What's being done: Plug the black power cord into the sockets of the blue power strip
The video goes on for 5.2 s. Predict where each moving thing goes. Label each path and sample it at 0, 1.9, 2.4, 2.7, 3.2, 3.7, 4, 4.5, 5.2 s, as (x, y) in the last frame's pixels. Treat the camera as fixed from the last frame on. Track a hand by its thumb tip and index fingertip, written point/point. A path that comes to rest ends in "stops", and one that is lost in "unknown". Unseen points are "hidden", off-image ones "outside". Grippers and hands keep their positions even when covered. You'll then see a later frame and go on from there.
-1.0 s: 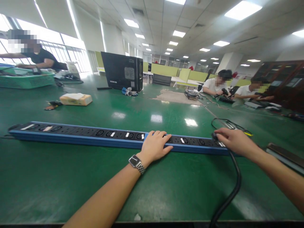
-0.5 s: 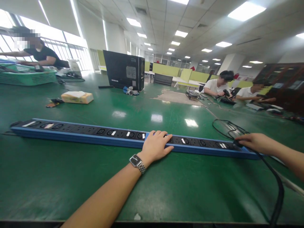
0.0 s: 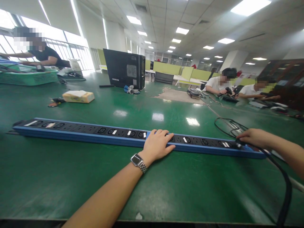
left hand: (175, 146)/(174, 135) (175, 148)/(169, 136) (175, 147)/(170, 134) (176, 146)/(170, 134) (166, 127)/(161, 131) (163, 129)/(162, 135) (162, 129)/(160, 137) (163, 131)/(160, 139) (172, 140)/(169, 131)
right hand: (241, 139)/(237, 141) (245, 142)/(245, 145) unknown

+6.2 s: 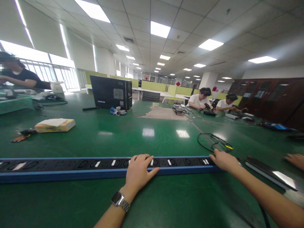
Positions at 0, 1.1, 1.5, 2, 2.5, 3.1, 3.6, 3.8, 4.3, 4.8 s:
black power cord: (262, 210) (261, 206) (259, 201) (253, 191) (234, 189) (244, 213) (244, 218) (245, 221) (239, 212) (207, 191)
right hand: (211, 154)/(215, 156) (212, 154)/(216, 157) (211, 155)/(217, 158) (211, 151)/(217, 156) (192, 154)/(199, 159) (191, 155)/(196, 156) (191, 154)/(198, 157) (192, 154)/(199, 157) (191, 157)/(198, 159) (167, 153)/(175, 163)

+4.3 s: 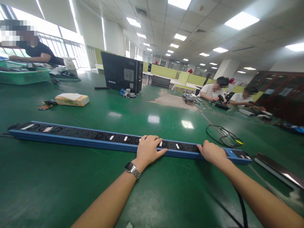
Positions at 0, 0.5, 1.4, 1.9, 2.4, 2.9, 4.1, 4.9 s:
black power cord: (240, 198) (214, 175) (201, 173) (193, 178) (192, 177) (167, 171) (156, 171) (109, 180)
left hand: (167, 149)/(163, 141) (167, 149)/(164, 141) (167, 150)/(163, 141) (165, 147)/(163, 149) (179, 146)/(181, 153) (156, 122)/(159, 136) (139, 131)/(142, 145) (115, 131)/(108, 145)
right hand: (199, 145)/(205, 148) (176, 137)/(182, 147) (169, 139)/(175, 145) (167, 137)/(175, 142) (184, 141)/(185, 145) stops

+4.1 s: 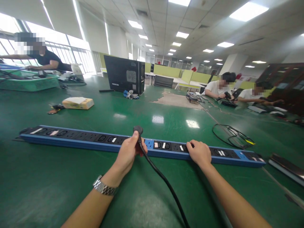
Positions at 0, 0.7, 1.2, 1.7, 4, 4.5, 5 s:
black power cord: (160, 174) (113, 182) (119, 176) (118, 177) (117, 183) stops
left hand: (140, 133)/(144, 148) (117, 133)/(110, 147) (118, 132)/(112, 146) (117, 132)/(110, 148) unknown

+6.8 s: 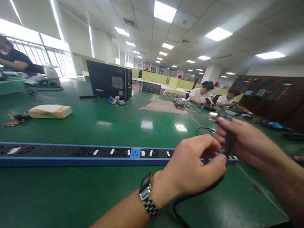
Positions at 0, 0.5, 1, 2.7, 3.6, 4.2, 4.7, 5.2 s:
black power cord: (209, 188) (276, 200) (267, 209) hidden (266, 205) (266, 219) (267, 216) (248, 181)
left hand: (215, 157)/(214, 158) (141, 149)/(138, 148) stops
right hand: (222, 117)/(221, 127) (223, 148)/(227, 154) (217, 148)/(222, 153) (215, 150)/(220, 154) (212, 147)/(217, 153) (211, 148)/(216, 151) (210, 149)/(216, 153) (205, 142)/(213, 148)

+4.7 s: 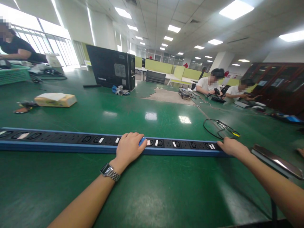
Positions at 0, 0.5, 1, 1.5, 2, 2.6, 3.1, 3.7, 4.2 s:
black power cord: (274, 208) (258, 175) (237, 175) (233, 169) (204, 172) (200, 176) (207, 194) (204, 189) (205, 200)
right hand: (218, 141)/(223, 145) (213, 133)/(221, 140) (196, 139)/(204, 146) (193, 133)/(202, 141) (168, 137)/(177, 147) (164, 138)/(169, 139) stops

